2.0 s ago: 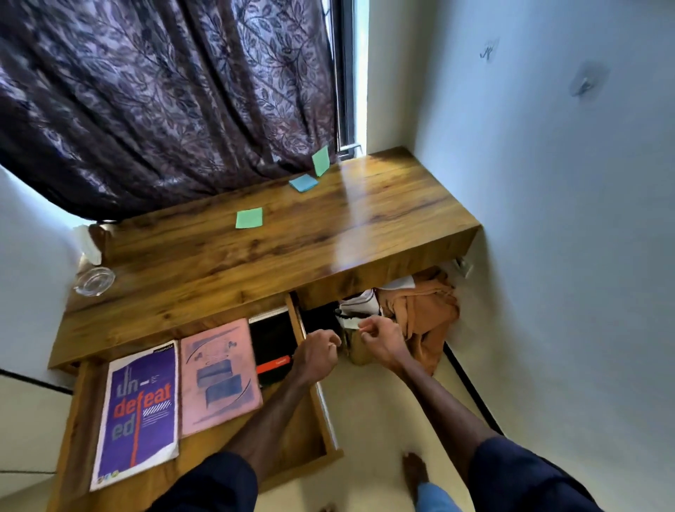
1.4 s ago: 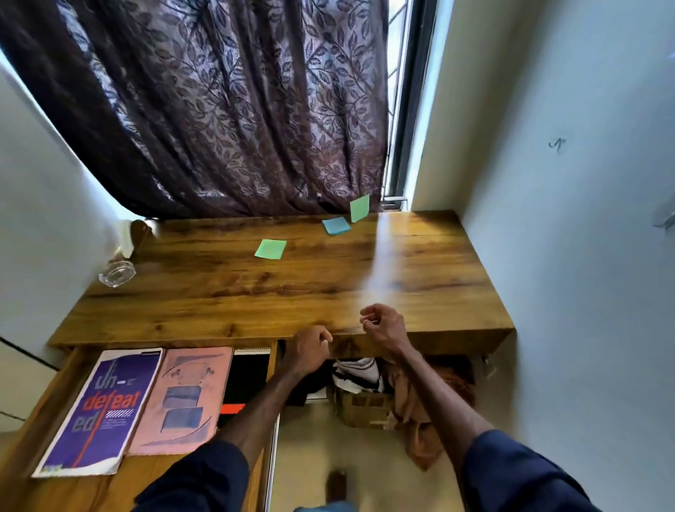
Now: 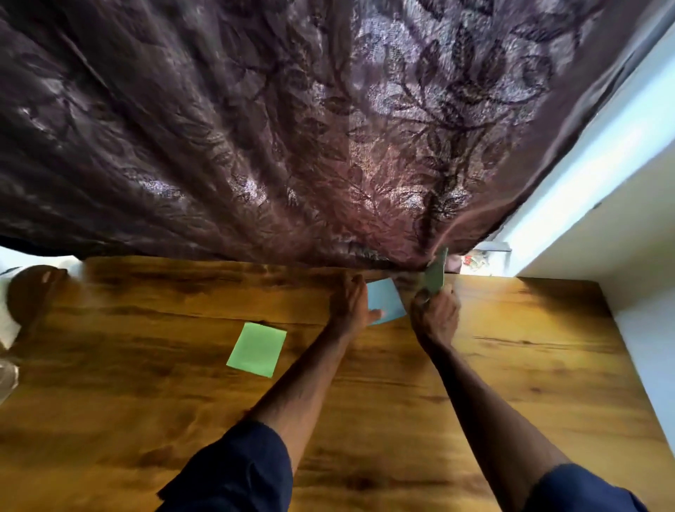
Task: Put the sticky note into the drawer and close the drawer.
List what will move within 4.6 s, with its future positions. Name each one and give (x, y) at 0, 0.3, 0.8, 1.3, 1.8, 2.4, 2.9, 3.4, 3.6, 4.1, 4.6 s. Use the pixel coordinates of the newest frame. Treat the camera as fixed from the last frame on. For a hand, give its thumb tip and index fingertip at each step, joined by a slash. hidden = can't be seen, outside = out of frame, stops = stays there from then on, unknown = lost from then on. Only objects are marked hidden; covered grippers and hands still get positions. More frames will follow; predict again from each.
blue sticky note pad: (383, 301) (384, 319) (389, 346) outside outside outside outside outside outside outside outside
green sticky note pad: (436, 271) (431, 283) (486, 326) outside outside outside outside outside outside outside outside
left hand: (383, 310)/(358, 274) (387, 330)/(354, 280) (391, 353)/(363, 342) outside outside outside outside outside outside outside outside
right hand: (425, 296)/(437, 297) (426, 306)/(430, 311) (476, 350)/(484, 366) outside outside outside outside outside outside outside outside

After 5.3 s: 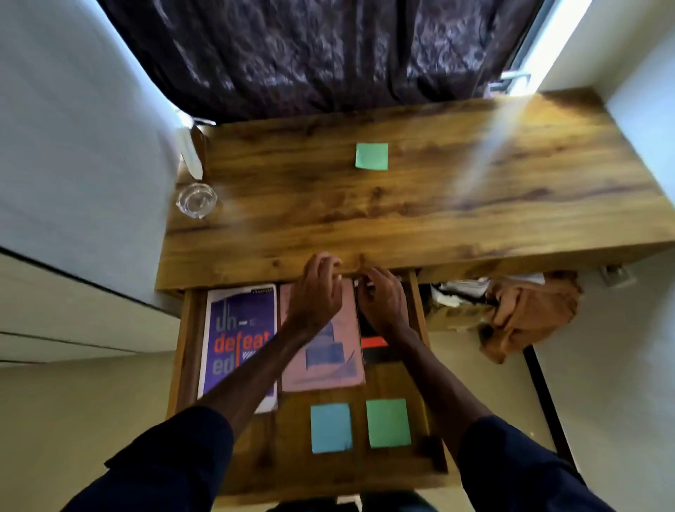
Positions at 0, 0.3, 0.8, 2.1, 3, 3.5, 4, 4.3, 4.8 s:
green sticky note pad: (371, 156) (371, 156) (367, 156) (356, 282) (242, 448) (229, 450) (220, 471) stops
wooden drawer: (311, 385) (311, 385) (311, 385) (311, 385) (311, 385) (311, 385) (311, 385) (311, 385) (309, 363)
left hand: (336, 279)/(336, 264) (328, 222)/(328, 207) (325, 224)/(330, 193) (313, 283)/(312, 286) (229, 444)/(225, 446) (223, 450)/(218, 456) (270, 489)/(276, 503) outside (257, 458)/(279, 463)
right hand: (364, 281)/(359, 275) (371, 210)/(371, 198) (357, 167)/(372, 147) (371, 287)/(368, 286) (275, 444)/(281, 436) (275, 467)/(277, 458) (308, 499)/(304, 501) (343, 501)/(343, 507) (363, 454)/(344, 448)

